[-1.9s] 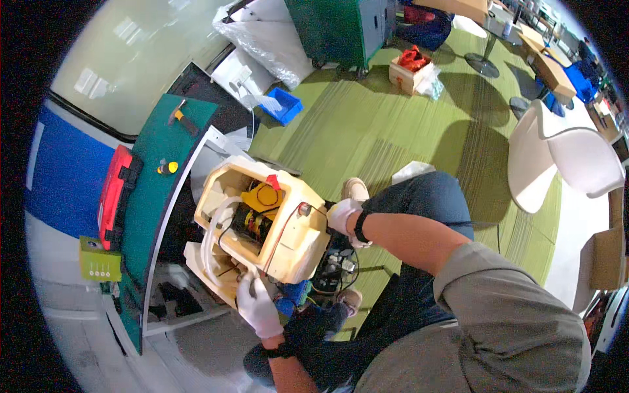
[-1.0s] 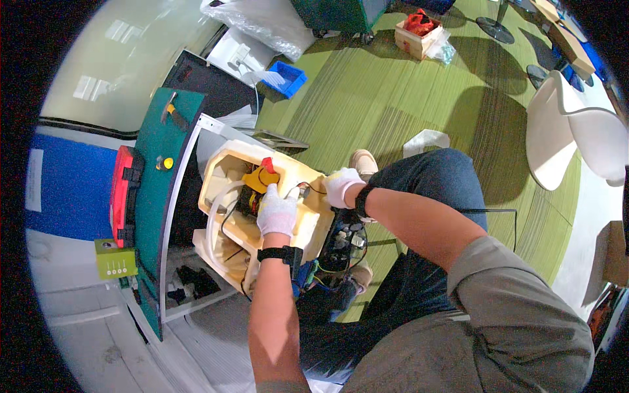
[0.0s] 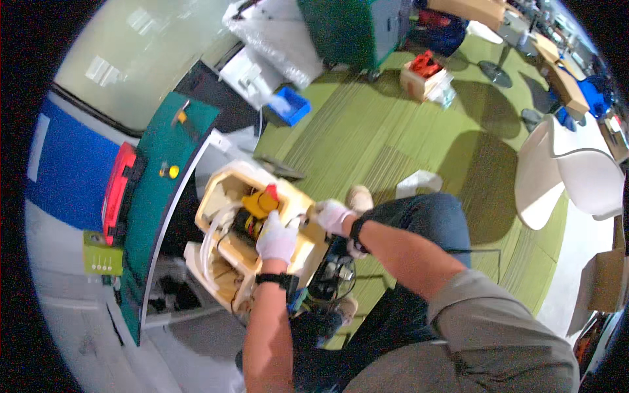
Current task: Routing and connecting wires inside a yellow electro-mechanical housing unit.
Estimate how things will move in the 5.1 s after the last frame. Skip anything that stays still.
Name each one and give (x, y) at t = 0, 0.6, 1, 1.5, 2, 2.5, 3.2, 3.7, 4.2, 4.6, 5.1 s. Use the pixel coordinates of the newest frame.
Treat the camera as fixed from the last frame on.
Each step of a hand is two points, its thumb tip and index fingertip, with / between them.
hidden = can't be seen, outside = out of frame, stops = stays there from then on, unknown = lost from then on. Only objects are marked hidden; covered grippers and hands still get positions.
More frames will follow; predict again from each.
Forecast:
red and black wire pair: (305, 214) (304, 214) (301, 217) (294, 219) (291, 223) (287, 225) (297, 219) (299, 214) (297, 213) (276, 231) (285, 216)
left hand: (294, 221)/(275, 220) (297, 221)/(278, 218) (299, 225)/(275, 217) (296, 253)/(268, 230) (296, 264)/(267, 239) (294, 255)/(266, 233) (298, 224)/(281, 222) (296, 222)/(278, 220) (300, 259)/(268, 239) (297, 285)/(264, 269) (293, 272)/(268, 257)
right hand: (305, 218)/(308, 218) (310, 218)/(315, 218) (311, 219)/(315, 219) (321, 222)/(323, 221) (316, 231)/(318, 229) (296, 215)/(305, 212) (303, 214)/(321, 210) (303, 213)/(321, 212) (306, 215)/(318, 221) (295, 224)/(306, 221) (348, 214)/(349, 208)

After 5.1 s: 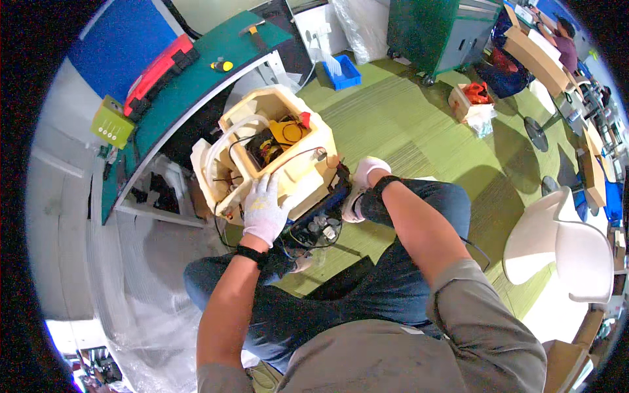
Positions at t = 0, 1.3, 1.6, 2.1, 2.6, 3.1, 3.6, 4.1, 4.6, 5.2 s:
red and black wire pair: (303, 152) (313, 137) (329, 166) (367, 265) (322, 275) (302, 276) (294, 285) (338, 340) (396, 360) (361, 354)
left hand: (291, 198)/(275, 175) (271, 188)/(272, 182) (286, 202)/(289, 198) (351, 276)/(355, 268) (376, 304)/(378, 297) (375, 319)/(382, 308) (386, 339)/(396, 327) outside outside (442, 369)/(430, 362)
right hand: (360, 175)/(363, 172) (353, 102)/(360, 96) (386, 134)/(393, 128) (377, 269)/(388, 256) (368, 242)/(373, 225) (337, 285)/(328, 276) (390, 305)/(405, 294) (545, 377)/(557, 343) outside/(519, 385) outside

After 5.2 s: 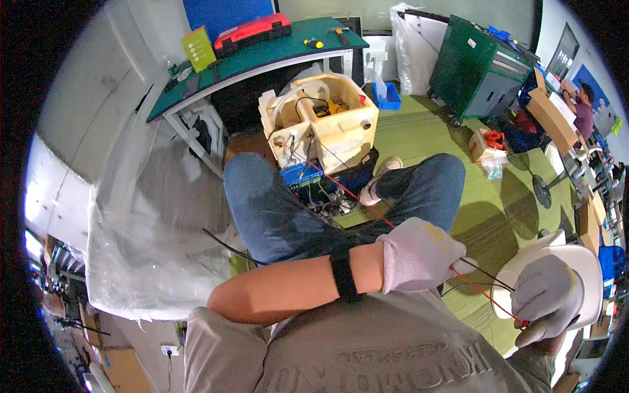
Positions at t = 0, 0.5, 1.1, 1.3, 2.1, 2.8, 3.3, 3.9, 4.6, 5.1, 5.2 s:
red and black wire pair: (385, 221) (377, 233) (332, 188) (369, 202) (362, 217) (356, 209) (355, 205) (353, 206) (378, 151) (382, 89) (379, 94)
left hand: (453, 270)/(441, 260) (479, 310)/(458, 303) (426, 261)/(417, 218) (341, 184)/(331, 166) (348, 183)/(338, 192) (342, 177)/(336, 182) (339, 173)/(334, 179) (338, 176)/(333, 182) (353, 139)/(349, 146) (332, 121)/(326, 121) (331, 126)/(326, 126)
right hand: (521, 345)/(528, 322) (384, 197)/(380, 164) (370, 224)/(360, 217) (366, 221)/(356, 220) (360, 227)/(354, 227) (370, 201)/(377, 238) (368, 197)/(381, 232) (363, 206)/(368, 238) (416, 112)/(419, 160) (440, 44)/(440, 50) (440, 47)/(439, 63)

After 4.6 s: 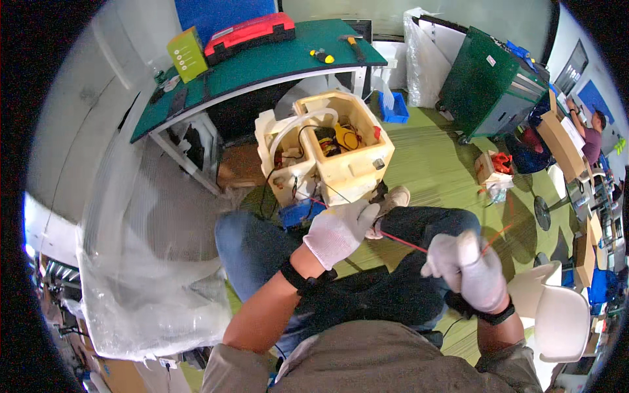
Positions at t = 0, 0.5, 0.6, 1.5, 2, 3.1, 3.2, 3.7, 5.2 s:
red and black wire pair: (403, 242) (407, 135) (400, 134) (398, 162) (363, 153) (351, 145) (353, 146) (370, 153) (387, 156)
left hand: (371, 208)/(365, 210) (343, 163)/(335, 161) (341, 166)/(335, 163) (333, 167)/(331, 163) (337, 157)/(333, 154) (334, 159)/(331, 158) (334, 160)/(330, 160) (338, 164)/(335, 160) (348, 161)/(348, 155)
right hand: (464, 232)/(450, 275) (483, 87)/(481, 95) (474, 81)/(472, 102) (452, 127)/(452, 143) (359, 130)/(365, 130) (365, 140)/(366, 137) (371, 140)/(373, 137) (393, 149)/(396, 146) (413, 156)/(417, 155)

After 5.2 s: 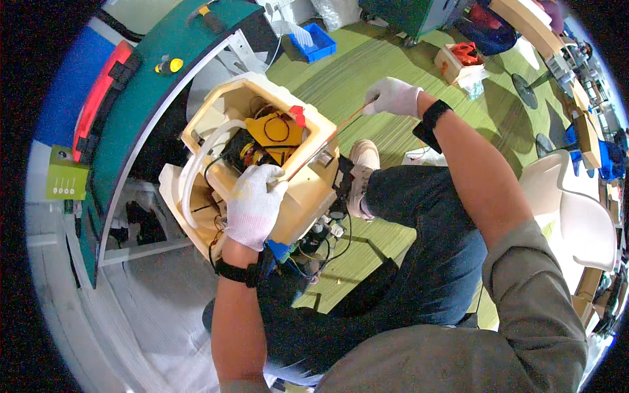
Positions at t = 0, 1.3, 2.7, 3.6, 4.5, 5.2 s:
red and black wire pair: (329, 140) (360, 117) (283, 175) (322, 162) (321, 160) (318, 166)
right hand: (365, 114)/(368, 107) (424, 81)/(427, 82) (292, 187)/(286, 175) (341, 151)/(350, 141) (347, 150)/(357, 141) (338, 159)/(357, 172)

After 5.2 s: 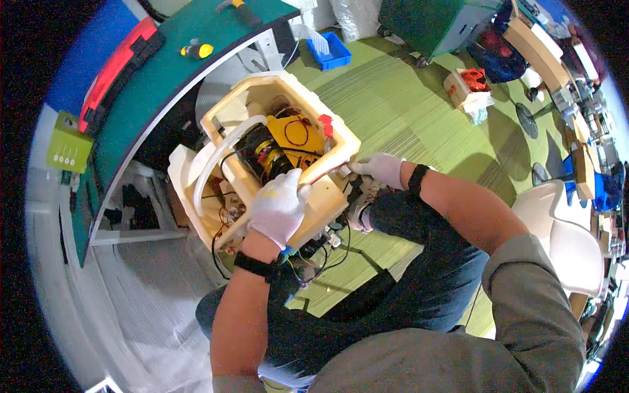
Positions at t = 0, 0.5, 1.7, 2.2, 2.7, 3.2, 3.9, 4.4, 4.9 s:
red and black wire pair: (329, 172) (329, 169) (332, 167) (331, 165) (332, 164) (334, 164) (317, 171) (311, 180) (316, 176)
left hand: (306, 186)/(297, 175) (310, 189)/(299, 176) (329, 179)/(313, 152) (322, 173)/(311, 151) (329, 169)/(314, 153) (328, 167)/(311, 154) (306, 195)/(291, 168) (286, 205)/(275, 183) (282, 207)/(276, 186)
right hand: (348, 167)/(364, 182) (349, 182)/(349, 181) (352, 164)/(356, 161) (345, 163)/(352, 162) (345, 155)/(349, 149) (349, 166)/(356, 164) (349, 182)/(352, 187) (346, 185)/(346, 182) (357, 155)/(358, 150)

